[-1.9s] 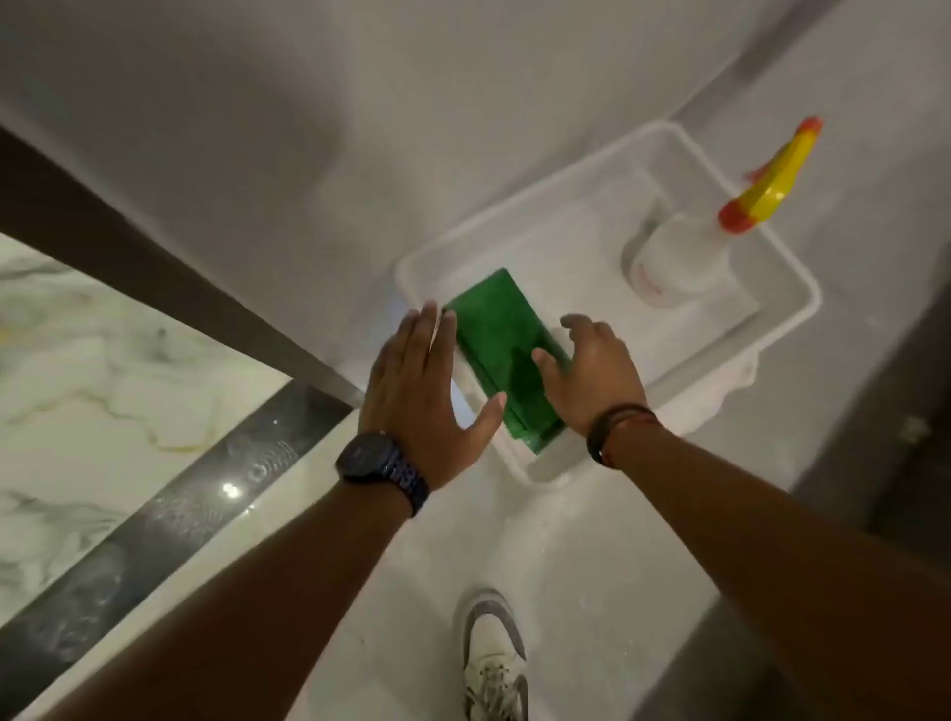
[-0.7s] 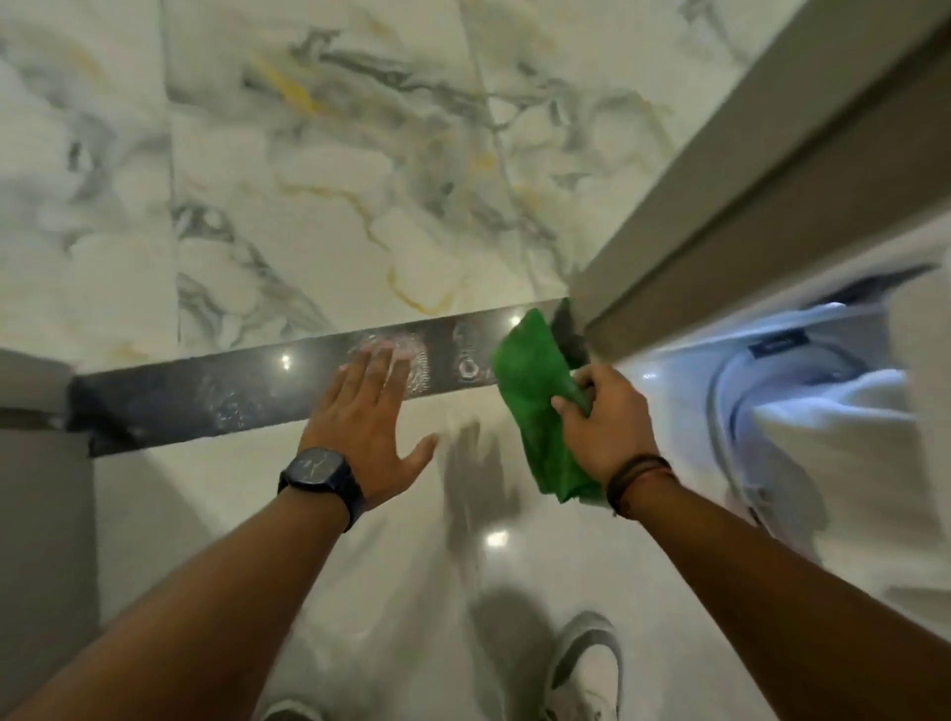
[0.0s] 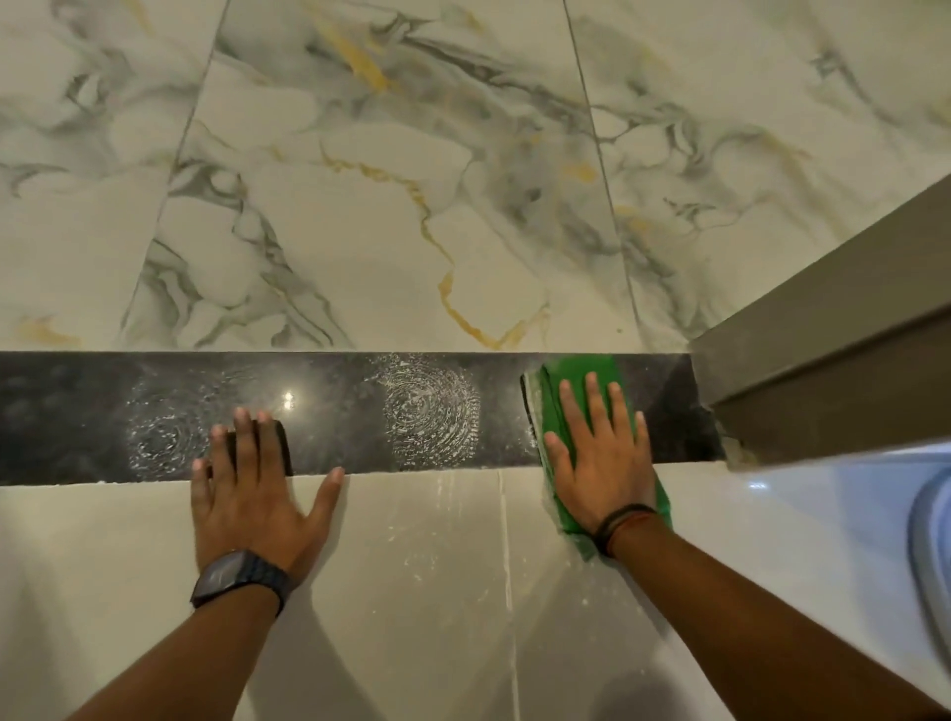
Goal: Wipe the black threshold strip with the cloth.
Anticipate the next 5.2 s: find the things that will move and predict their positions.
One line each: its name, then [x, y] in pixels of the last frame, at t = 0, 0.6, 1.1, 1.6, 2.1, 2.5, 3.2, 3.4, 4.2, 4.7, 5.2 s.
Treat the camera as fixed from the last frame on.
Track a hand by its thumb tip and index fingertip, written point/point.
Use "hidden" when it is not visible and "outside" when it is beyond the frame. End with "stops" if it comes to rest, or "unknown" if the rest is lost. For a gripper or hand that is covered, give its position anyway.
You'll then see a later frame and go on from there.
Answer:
green cloth: [594, 443] [575, 422] [558, 483] [591, 427] [445, 464] [514, 483] [364, 436] [392, 468] [261, 430] [310, 456] [152, 422]
left hand: [333, 468]/[260, 417] [332, 468]/[263, 417] [327, 471]/[260, 420] [327, 471]/[260, 420] [297, 490]/[220, 440] [161, 534]/[75, 499] [141, 536]/[51, 502] [130, 545]/[44, 506] [93, 560]/outside [77, 566]/outside [92, 565]/outside
right hand: [554, 431]/[569, 383] [543, 396]/[558, 350] [526, 480]/[512, 438] [568, 396]/[588, 359] [407, 480]/[390, 431] [489, 469]/[484, 424] [333, 452]/[315, 403] [372, 490]/[348, 449] [214, 442]/[213, 392] [291, 460]/[277, 417] [94, 442]/[89, 395]

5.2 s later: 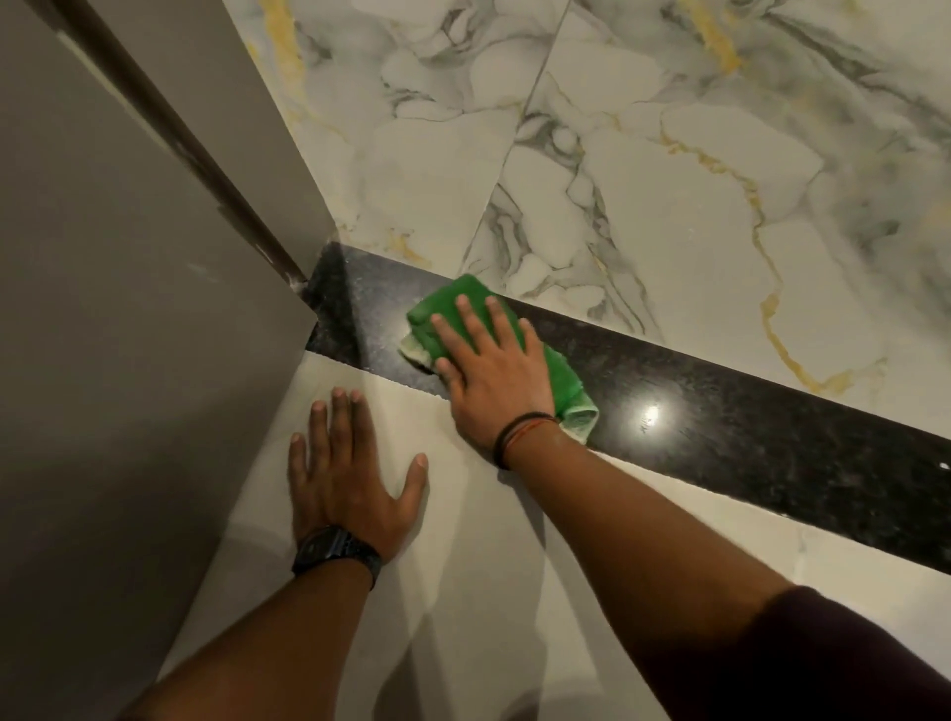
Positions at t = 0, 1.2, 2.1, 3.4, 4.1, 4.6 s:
green cloth: [495, 360] [432, 341] [464, 381] outside [938, 630] outside
left hand: [413, 463]/[351, 400] [414, 463]/[343, 398] [402, 458]/[337, 398] [725, 558]/[651, 471] [744, 586]/[698, 487] outside/[866, 550]
right hand: [446, 361]/[443, 318] [387, 362]/[375, 324] [430, 405]/[406, 362] [910, 584]/[899, 533] outside outside

